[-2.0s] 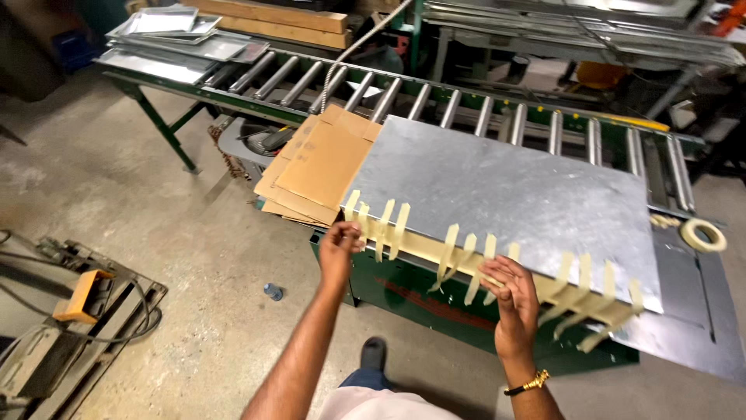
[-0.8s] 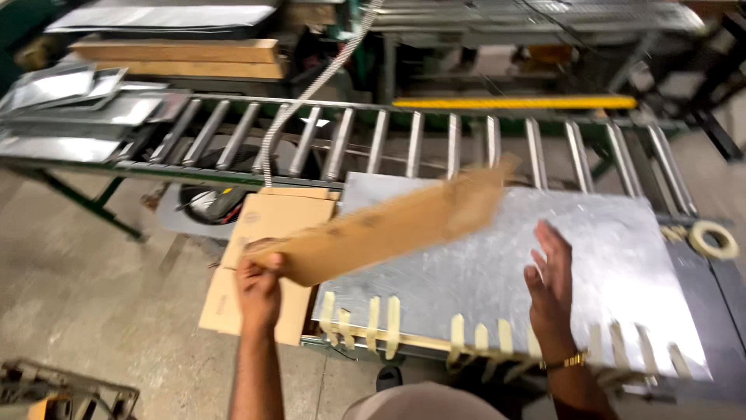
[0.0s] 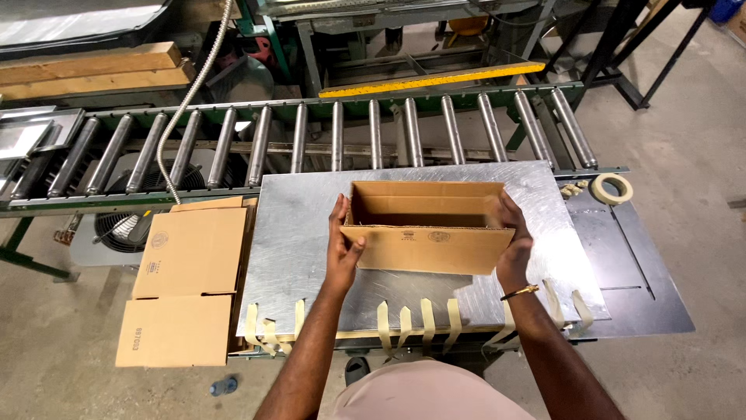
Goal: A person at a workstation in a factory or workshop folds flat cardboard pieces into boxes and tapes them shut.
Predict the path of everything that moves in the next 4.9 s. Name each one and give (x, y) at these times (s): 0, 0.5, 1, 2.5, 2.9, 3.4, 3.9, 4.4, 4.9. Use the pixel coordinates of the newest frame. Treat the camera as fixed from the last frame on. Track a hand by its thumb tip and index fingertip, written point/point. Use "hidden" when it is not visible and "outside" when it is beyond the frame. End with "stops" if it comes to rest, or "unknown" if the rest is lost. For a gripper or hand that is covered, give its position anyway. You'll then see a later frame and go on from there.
masking tape strip: (583, 310) (583, 310) (583, 310) (428, 207) (433, 213) (412, 207) (417, 208) (436, 209) (436, 213)
left hand: (366, 238)/(345, 198) (360, 224)/(345, 198) (382, 219)/(382, 210) (376, 218)/(375, 211) (386, 200)/(377, 202) (335, 200)/(336, 204) (339, 211)/(325, 209) (384, 213)/(374, 219) (382, 214)/(373, 219)
right hand: (534, 246)/(500, 201) (488, 220)/(514, 196) (498, 228)/(500, 216) (427, 207)/(426, 198) (417, 211)/(415, 202) (418, 208)/(412, 194) (415, 209)/(409, 191) (463, 209)/(456, 192) (496, 216)/(499, 199)

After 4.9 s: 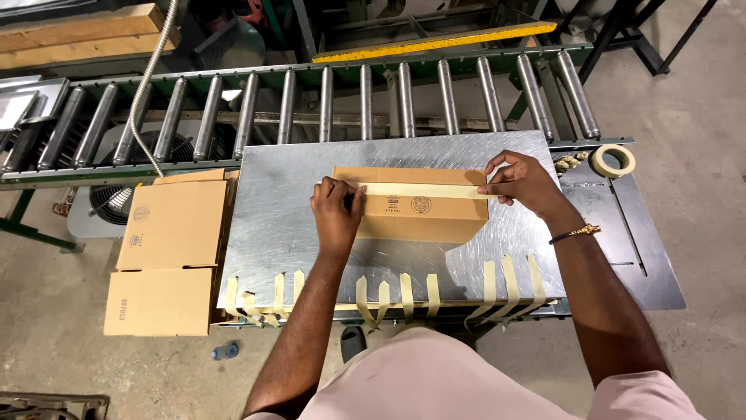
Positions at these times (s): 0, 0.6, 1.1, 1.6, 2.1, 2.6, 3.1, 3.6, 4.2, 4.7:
long narrow cardboard box: (410, 203) (410, 203) (409, 204) (410, 203) (403, 197) (401, 196) (400, 198) (398, 200) (449, 216) (503, 181)
masking tape strip: (420, 190) (418, 192) (417, 192) (414, 191) (403, 187) (400, 187) (402, 190) (404, 188) hidden hidden
left hand: (364, 191)/(354, 197) (362, 191)/(353, 196) (362, 192)/(352, 198) (361, 190)/(346, 181) (356, 194)/(345, 179) (442, 226)/(433, 195) (379, 211)/(350, 184) (364, 213)/(326, 188) (359, 196)/(356, 178) (443, 172)/(417, 167)
right hand: (481, 194)/(486, 176) (482, 191)/(491, 174) (480, 193)/(486, 174) (488, 193)/(485, 185) (425, 209)/(434, 179) (429, 229)/(432, 184) (419, 227)/(435, 179) (426, 227)/(462, 192) (527, 211)/(530, 201) (587, 161)/(577, 159)

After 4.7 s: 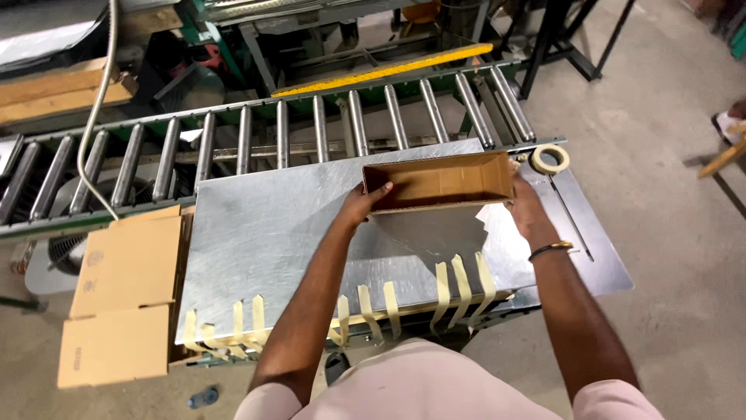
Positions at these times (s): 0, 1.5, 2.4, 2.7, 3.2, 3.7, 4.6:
long narrow cardboard box: (439, 184) (438, 169) stops
wide cardboard box: (121, 300) (60, 309) (240, 247) (258, 228) (277, 227) stops
left hand: (389, 184)/(369, 183) (18, 376)/(7, 374) (164, 257)/(172, 220) (221, 220)/(208, 191) (231, 220)/(225, 201) (257, 222)/(232, 204) (293, 225)/(253, 197)
right hand: (510, 158)/(506, 158) (233, 271)/(242, 246) (315, 250)/(345, 194) (311, 228)/(314, 202) (315, 210)/(329, 171) (315, 207)/(307, 191) (422, 313)/(430, 309)

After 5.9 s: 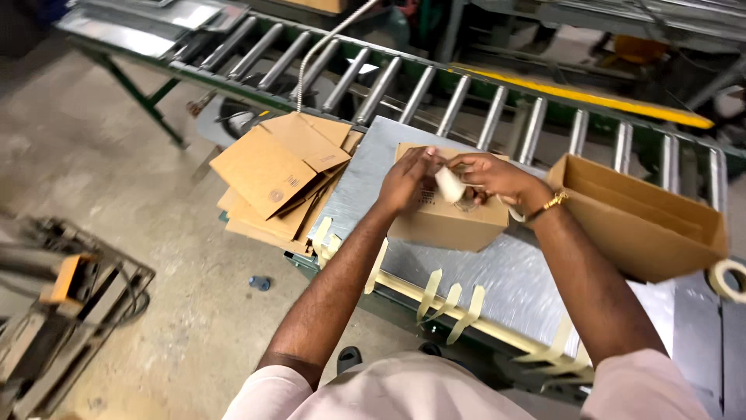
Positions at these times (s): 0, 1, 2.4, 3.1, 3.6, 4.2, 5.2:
masking tape strip: (455, 187) (444, 171) (442, 169) (444, 170) (449, 172) (456, 180) (446, 176)
left hand: (432, 148)/(439, 154) (422, 162)/(414, 159) (424, 160)/(423, 148) (387, 171)/(371, 165) (421, 177)/(418, 174) (417, 177)/(415, 174) (413, 181)/(391, 162)
right hand: (453, 177)/(448, 167) (454, 175)/(446, 169) (459, 176)/(447, 165) (467, 169)/(458, 146) (468, 169)/(458, 147) (506, 183)/(510, 175) (508, 189)/(508, 182)

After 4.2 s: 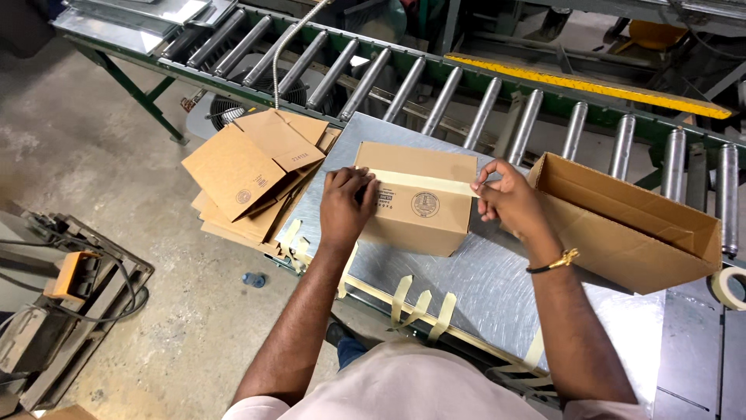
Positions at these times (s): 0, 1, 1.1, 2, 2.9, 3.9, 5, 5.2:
wide cardboard box: (414, 196) (410, 198) (408, 198) (408, 199) (410, 205) (419, 193) (433, 160) (433, 160)
small cardboard box: (253, 162) (253, 162) (253, 162) (253, 162) (253, 162) (253, 162) (234, 148) (198, 155)
masking tape strip: (422, 183) (413, 180) (413, 180) (405, 181) (411, 186) hidden hidden hidden
left hand: (376, 182)/(374, 179) (371, 186)/(350, 166) (371, 185)/(348, 166) (440, 224)/(446, 196) (360, 194)/(345, 178) (355, 165)/(364, 180) (246, 191)/(249, 172) (174, 181)/(176, 144)
right hand: (473, 187)/(478, 179) (478, 193)/(479, 185) (476, 195)/(484, 174) (444, 219)/(447, 186) (456, 232)/(475, 197) (490, 179)/(464, 186) (394, 227)/(395, 222) (347, 224)/(366, 199)

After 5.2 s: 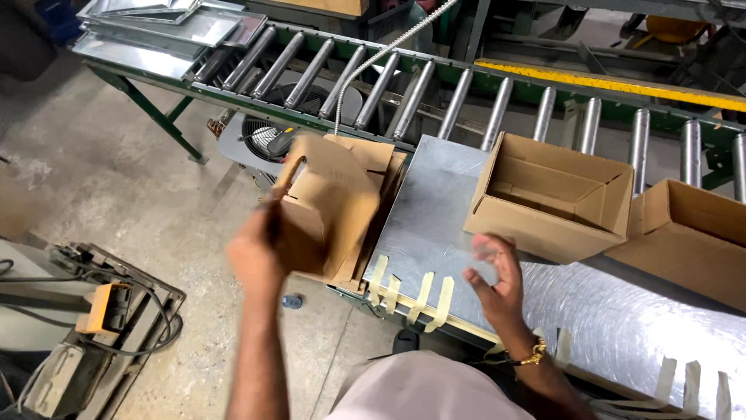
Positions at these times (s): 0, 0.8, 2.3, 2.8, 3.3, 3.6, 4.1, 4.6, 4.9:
small cardboard box: (321, 208) (693, 366) (711, 333) (678, 311) (672, 313) (674, 314) (679, 323) (716, 330) (708, 324)
masking tape strip: (393, 292) (393, 292) (393, 292) (393, 292) (393, 290) (404, 308) (723, 332) (692, 302) (686, 301)
left hand: (276, 229)/(277, 191) (591, 284)/(606, 264) (624, 291)/(620, 259) (379, 304)/(374, 298) (381, 290)/(375, 284) (393, 300)/(390, 308) (721, 323)/(726, 325) (710, 306)/(704, 303) (709, 305)/(701, 304)
right hand: (469, 268)/(483, 239) (602, 402)/(681, 365) (693, 319)/(731, 289) (712, 320)/(728, 310) (711, 318)/(729, 310) (711, 318)/(725, 307) (697, 310)/(716, 288) outside/(739, 293) (740, 298)/(727, 297)

